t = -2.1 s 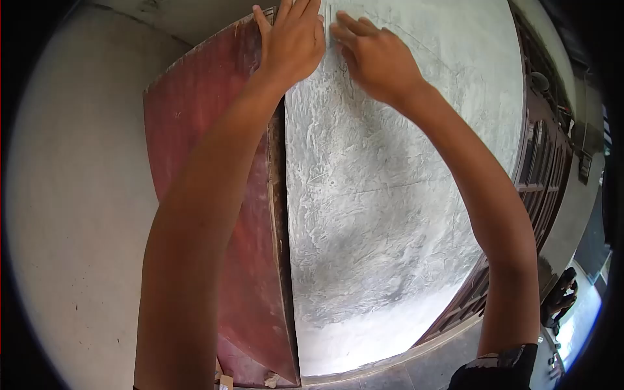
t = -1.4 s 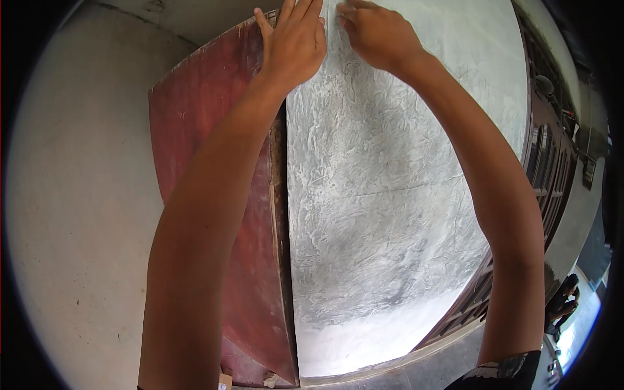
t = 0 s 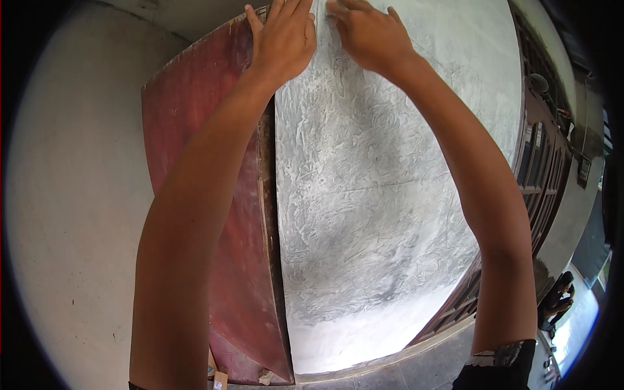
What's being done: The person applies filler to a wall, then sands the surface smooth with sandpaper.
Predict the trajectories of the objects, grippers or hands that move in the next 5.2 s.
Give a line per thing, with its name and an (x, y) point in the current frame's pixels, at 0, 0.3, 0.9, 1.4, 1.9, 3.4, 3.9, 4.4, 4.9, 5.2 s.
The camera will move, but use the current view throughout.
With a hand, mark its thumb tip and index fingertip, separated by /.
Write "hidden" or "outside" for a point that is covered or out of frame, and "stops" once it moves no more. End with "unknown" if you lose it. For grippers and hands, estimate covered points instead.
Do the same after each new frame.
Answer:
small piece of sandpaper: (333, 17) (327, 38) (341, 0) (324, 47) (329, 25) (336, 16) outside (333, 42) (335, 30) (337, 53)
right hand: (341, 24)/(337, 9) (335, 34)/(327, 17) (343, 4)/outside (330, 48)/(321, 33) (340, 28)/(336, 13) (341, 21)/(334, 3) (335, 6)/outside (329, 46)/(326, 20) (336, 34)/(333, 10) (336, 58)/(332, 32)

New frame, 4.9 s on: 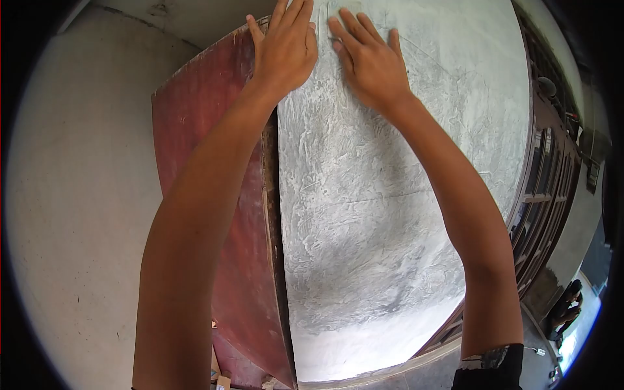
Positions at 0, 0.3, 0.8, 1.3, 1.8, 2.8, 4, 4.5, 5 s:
small piece of sandpaper: (336, 39) (339, 62) (339, 21) (335, 22) (331, 62) (338, 26) (344, 23) (342, 24) (348, 32)
right hand: (337, 43)/(333, 18) (338, 68)/(333, 41) (340, 25)/(337, 5) (334, 26)/(331, 3) (333, 64)/(327, 37) (338, 31)/(334, 8) (341, 26)/outside (392, 42)/(387, 13) (392, 43)/(384, 16)

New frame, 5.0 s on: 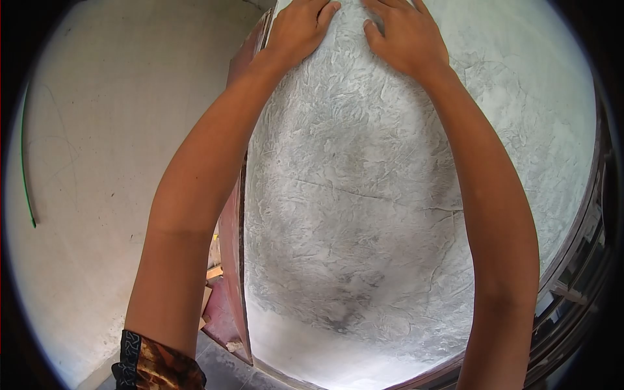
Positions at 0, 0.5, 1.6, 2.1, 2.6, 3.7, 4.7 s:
small piece of sandpaper: (329, 16) (333, 23) (349, 2) (344, 12) (337, 44) (349, 3) (348, 48)
left hand: (335, 6)/outside (345, 30)/outside (357, 9)/outside (351, 21)/outside (349, 58)/(335, 18) (356, 10)/outside (355, 58)/(340, 19)

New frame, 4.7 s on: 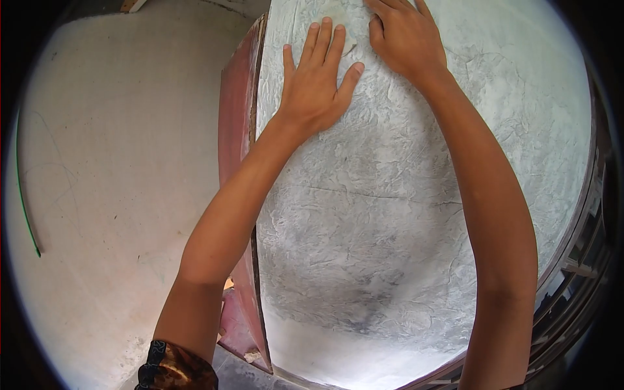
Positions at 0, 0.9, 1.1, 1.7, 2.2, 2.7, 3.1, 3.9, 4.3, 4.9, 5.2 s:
small piece of sandpaper: (348, 50) (343, 28) (346, 18) hidden hidden (336, 1) hidden hidden hidden (340, 13) (340, 15)
left hand: (357, 60)/(337, 21) (351, 40)/(335, 4) (353, 32)/(330, 2) (354, 2)/outside (339, 2)/outside outside (333, 1)/outside (340, 12)/outside (345, 10)/outside (351, 36)/(350, 20) outside

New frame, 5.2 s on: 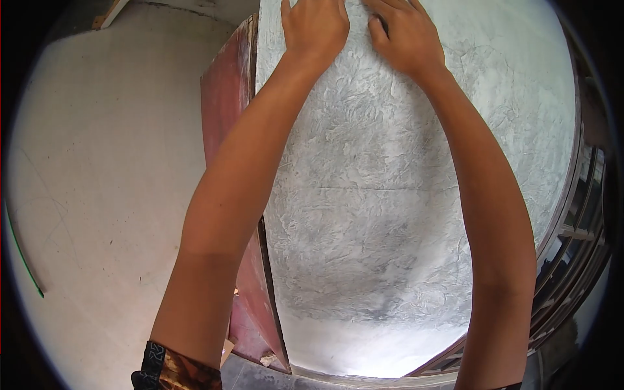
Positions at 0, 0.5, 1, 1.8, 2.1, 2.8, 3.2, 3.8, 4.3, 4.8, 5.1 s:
left hand: outside (340, 5)/outside (349, 43)/(345, 24) (347, 36)/(343, 15) outside outside outside (349, 28)/(342, 11) (352, 44)/(351, 25) (345, 14)/(344, 2) (346, 48)/(343, 30)

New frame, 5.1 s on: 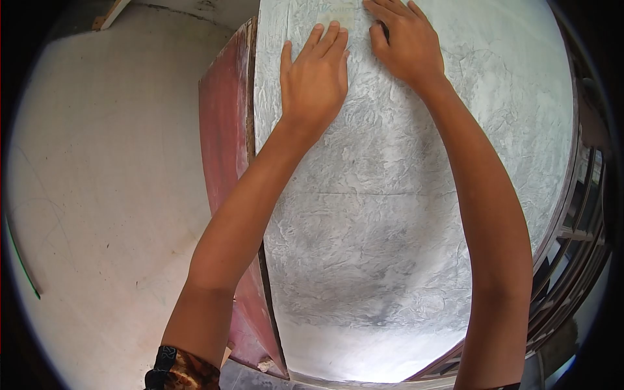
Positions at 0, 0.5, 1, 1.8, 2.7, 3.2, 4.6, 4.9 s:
small piece of sandpaper: (330, 26) (335, 13) hidden hidden hidden hidden (330, 15) hidden
left hand: (345, 52)/(342, 34) (347, 34)/(347, 15) (344, 7)/outside (341, 13)/outside (338, 6)/outside outside (344, 44)/(342, 26) (341, 4)/outside

